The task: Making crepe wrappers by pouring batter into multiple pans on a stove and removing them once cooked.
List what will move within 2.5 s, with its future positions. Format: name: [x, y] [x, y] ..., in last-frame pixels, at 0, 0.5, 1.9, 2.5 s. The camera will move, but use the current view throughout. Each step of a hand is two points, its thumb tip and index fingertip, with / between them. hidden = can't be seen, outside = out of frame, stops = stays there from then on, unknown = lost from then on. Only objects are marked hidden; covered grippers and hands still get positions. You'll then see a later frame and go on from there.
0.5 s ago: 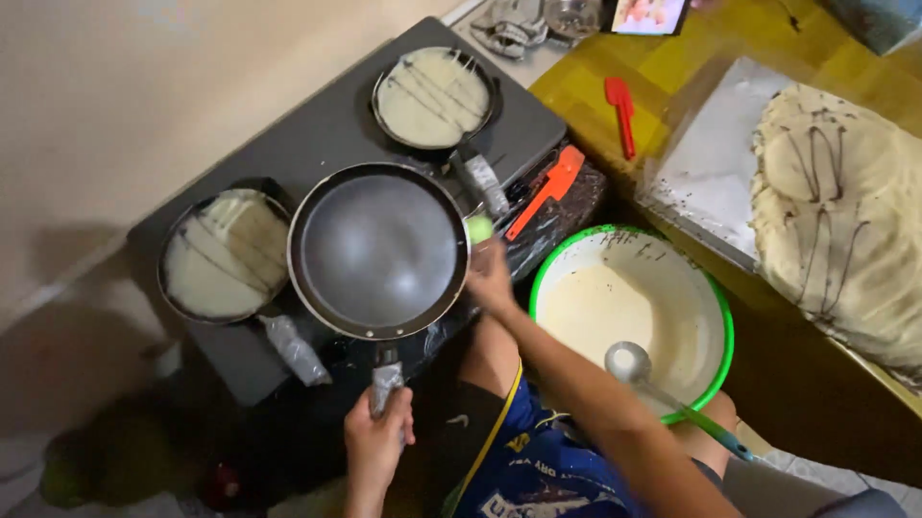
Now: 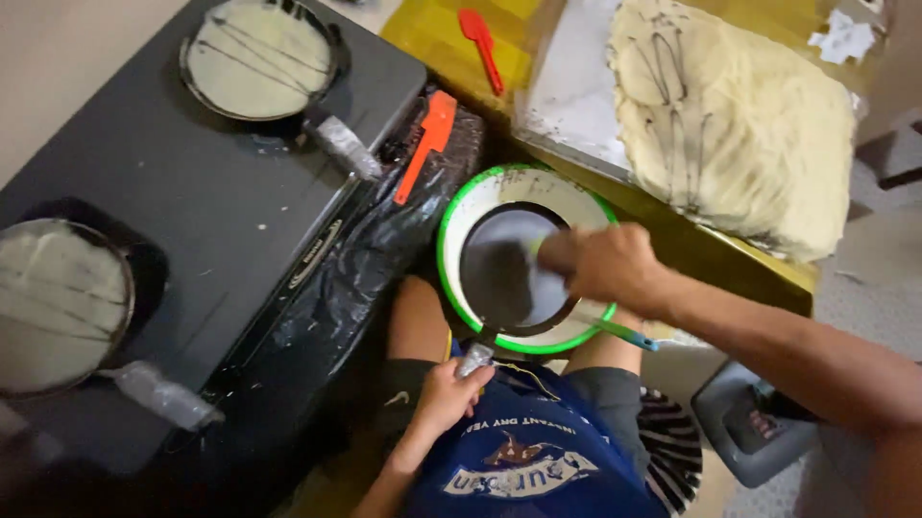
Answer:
black frying pan with taped handle: [517, 269] [530, 256] [404, 220] [411, 219]
chocolate squeeze bottle with green cap: [559, 253] [595, 306] hidden hidden
left hand: [486, 371]/[479, 380] [502, 363]/[488, 373] [481, 375]/[466, 366] [484, 365]/[471, 359]
right hand: [581, 276]/[588, 252] [611, 321]/[626, 291] [605, 277]/[604, 285] [609, 277]/[607, 284]

